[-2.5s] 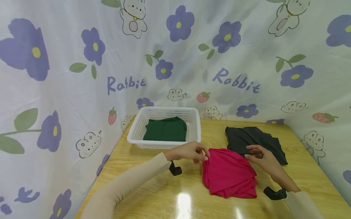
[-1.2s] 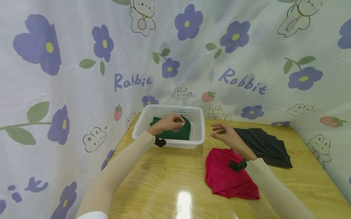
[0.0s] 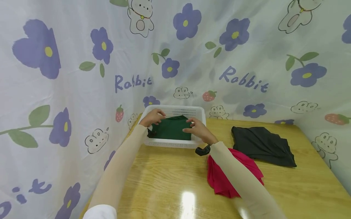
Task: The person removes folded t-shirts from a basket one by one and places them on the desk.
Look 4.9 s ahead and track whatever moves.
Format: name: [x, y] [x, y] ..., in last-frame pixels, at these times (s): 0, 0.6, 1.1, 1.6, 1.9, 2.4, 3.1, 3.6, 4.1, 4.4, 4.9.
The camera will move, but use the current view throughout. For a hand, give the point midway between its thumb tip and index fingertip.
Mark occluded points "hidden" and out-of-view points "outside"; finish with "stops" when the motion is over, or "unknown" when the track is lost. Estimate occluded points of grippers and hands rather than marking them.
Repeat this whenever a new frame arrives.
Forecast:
folded dark green t-shirt: [171, 129] [171, 129] [171, 128] [171, 128] [171, 129] [171, 129] [171, 127] [173, 125] [175, 126] [177, 126] [182, 126]
left hand: [160, 116] [156, 119] [157, 122] [158, 123] [159, 124] [159, 125] [158, 121] [157, 121] [160, 121] [161, 122] [165, 123]
right hand: [179, 126] [178, 125] [178, 126] [176, 127] [176, 129] [177, 128] [177, 125] [180, 123] [183, 123] [186, 123] [192, 124]

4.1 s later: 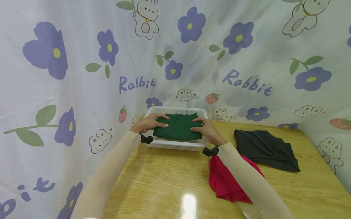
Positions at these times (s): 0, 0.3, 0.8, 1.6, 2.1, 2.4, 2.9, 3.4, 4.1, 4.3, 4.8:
folded dark green t-shirt: [178, 127] [180, 127] [185, 128] [196, 131] [202, 132] [207, 133] [216, 135] [228, 138] [244, 145] [250, 148] [261, 154]
left hand: [162, 122] [164, 123] [168, 124] [177, 127] [183, 129] [188, 130] [196, 132] [208, 134] [224, 143] [230, 146] [240, 154]
right hand: [186, 125] [189, 125] [195, 126] [206, 129] [213, 130] [219, 131] [227, 134] [239, 136] [255, 144] [260, 147] [272, 153]

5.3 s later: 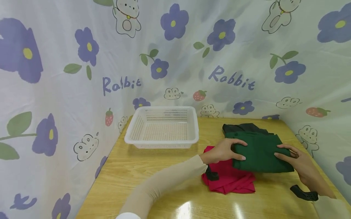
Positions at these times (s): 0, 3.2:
folded dark green t-shirt: [261, 152] [277, 172]
left hand: [242, 154] [258, 174]

